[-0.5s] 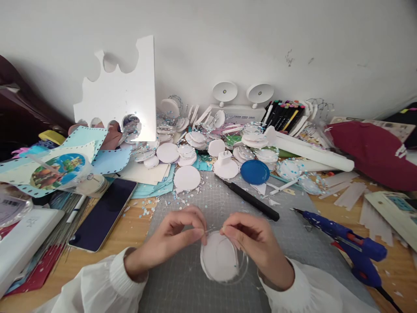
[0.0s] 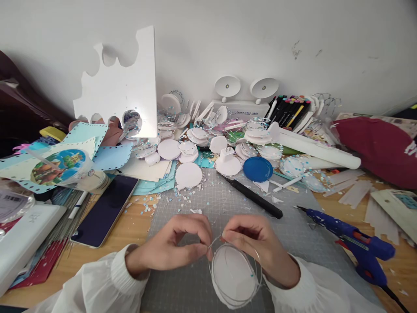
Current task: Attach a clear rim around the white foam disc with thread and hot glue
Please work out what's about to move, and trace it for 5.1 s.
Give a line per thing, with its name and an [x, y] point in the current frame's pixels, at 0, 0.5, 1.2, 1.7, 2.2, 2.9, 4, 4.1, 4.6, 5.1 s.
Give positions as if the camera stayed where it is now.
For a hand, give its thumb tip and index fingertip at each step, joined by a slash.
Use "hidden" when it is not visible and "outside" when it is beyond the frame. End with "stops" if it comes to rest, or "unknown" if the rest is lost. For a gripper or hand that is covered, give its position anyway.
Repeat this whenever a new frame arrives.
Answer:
white foam disc with clear rim and thread: [233, 276] [224, 272] [221, 246] [215, 241] [214, 236] [229, 288] [214, 239] [214, 237] [215, 236] [217, 228]
left hand: [213, 249]/[211, 263] [211, 252]/[200, 269] [199, 235]/[212, 236] [207, 232]/[204, 247] [203, 224]/[192, 244] outside/[217, 237] [211, 237]/[215, 216] [211, 215]/[210, 219] [211, 216]/[206, 226] [209, 215]/[191, 227]
right hand: [222, 232]/[227, 249] [223, 238]/[221, 249] [230, 231]/[221, 229] [223, 235]/[218, 231] [226, 230]/[230, 248] [245, 247]/[260, 278] [220, 217]/[231, 229] [220, 216]/[230, 229] [221, 218]/[235, 232] [225, 213]/[237, 233]

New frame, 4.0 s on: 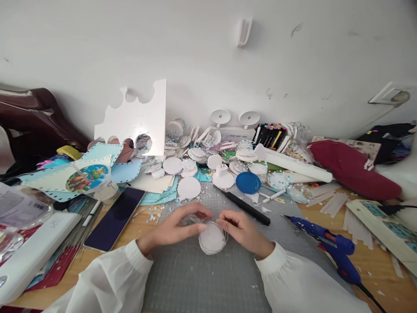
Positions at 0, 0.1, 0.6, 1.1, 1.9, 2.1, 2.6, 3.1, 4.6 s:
white foam disc with clear rim and thread: [212, 237] [211, 236] [212, 237] [214, 231] [211, 233] [208, 233] [203, 226] [206, 230] [205, 232]
left hand: [209, 232]/[212, 218] [209, 216]/[208, 222] [209, 218]/[205, 229] [208, 220]/[192, 230] [198, 213]/[205, 206] [202, 243]/[217, 206] [214, 253]/[213, 211] [212, 255]/[216, 211] [206, 238]/[218, 213]
right hand: [216, 219]/[226, 231] [217, 219]/[226, 231] [218, 222]/[229, 234] [221, 218]/[231, 235] [222, 215]/[233, 235] [221, 218]/[231, 238] [232, 221]/[226, 215] [222, 234]/[211, 230] [222, 243]/[210, 249]

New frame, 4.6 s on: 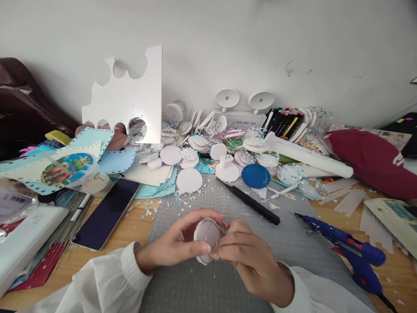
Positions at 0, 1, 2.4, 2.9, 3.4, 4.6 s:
white foam disc with clear rim and thread: [207, 240] [204, 236] [210, 231] [215, 208] [215, 205] [200, 240]
left hand: [209, 251]/[224, 218] [208, 257]/[215, 210] [199, 217]/[211, 209] unknown
right hand: [227, 253]/[213, 261] [219, 255]/[217, 239] [232, 226]/[229, 231] [239, 211]/[235, 213] [240, 214]/[236, 216] [244, 200]/[245, 198]

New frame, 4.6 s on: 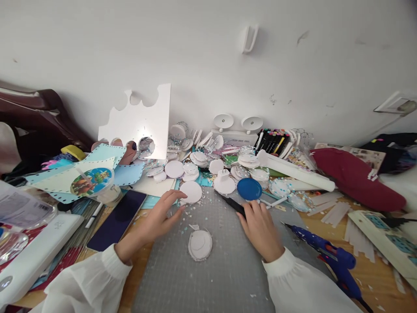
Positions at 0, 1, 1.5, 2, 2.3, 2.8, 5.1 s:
black utility knife: [242, 210] [264, 230] [266, 219] stops
plain white foam disc: [191, 192] [176, 178] [174, 186] stops
left hand: [183, 206]/[187, 199] [182, 187]/[174, 171] [179, 192]/[174, 174] unknown
right hand: [240, 211]/[241, 208] [283, 250]/[257, 217] [270, 195]/[268, 192] unknown

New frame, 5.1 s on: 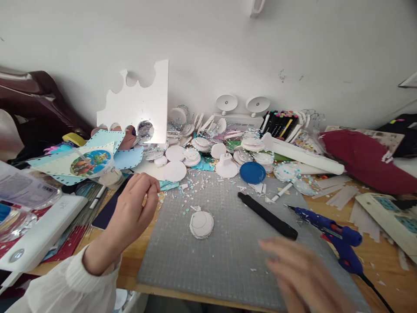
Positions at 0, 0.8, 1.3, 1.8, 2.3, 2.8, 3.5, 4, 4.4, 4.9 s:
white foam disc with clear rim and thread: [201, 224] [201, 224] [201, 224] [201, 224] [201, 224] [201, 224] [205, 231] [202, 235] [196, 222] [192, 235]
teal tweezers: hidden [239, 188] [228, 211] [229, 213] [229, 217] [230, 218] [229, 221] [228, 229] [228, 235] [226, 248]
small white foam scrap: [195, 208] [195, 208] [195, 208] [195, 208] [195, 208] [195, 208] [195, 208] [196, 200] [182, 181] [126, 146]
left hand: [154, 186]/[158, 196] [184, 187]/[181, 196] [175, 188]/[180, 198] [172, 192]/[168, 206] [173, 195]/[170, 207] [187, 196]/[192, 201] [192, 206]/[199, 208] [193, 199]/[196, 201] [180, 180]/[182, 180] [125, 148]/[125, 145]
right hand: [275, 257]/[263, 251] [234, 183]/[228, 194] [220, 207]/[219, 209] [222, 207]/[220, 210] [219, 212]/[217, 210] [224, 217]/[223, 208] [219, 218]/[218, 217] [219, 226]/[217, 224] [219, 233]/[217, 231] [216, 246]/[214, 248]

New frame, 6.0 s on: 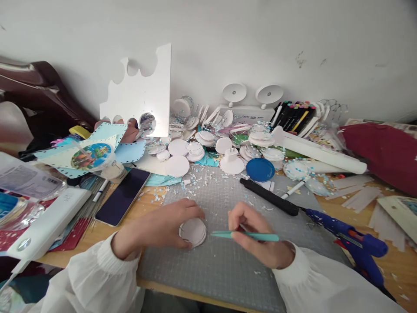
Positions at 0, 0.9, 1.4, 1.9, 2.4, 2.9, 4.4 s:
white foam disc with clear rim and thread: [193, 232] [182, 223] [206, 215] [206, 213] [207, 211] [207, 210] [204, 215]
teal tweezers: [246, 236] [224, 227] [250, 215] [243, 214] [243, 216] [245, 228] [220, 246]
left hand: [190, 247]/[205, 223] [171, 230]/[192, 209] [194, 222]/[217, 205] [213, 217]/[216, 208] [209, 215]/[213, 215] [209, 217]/[213, 219] [225, 250]/[211, 277]
right hand: [231, 232]/[237, 231] [217, 224]/[217, 224] [241, 207]/[252, 210] [238, 206]/[245, 210] [237, 208]/[245, 213] [238, 221]/[247, 224] [236, 265]/[234, 295]

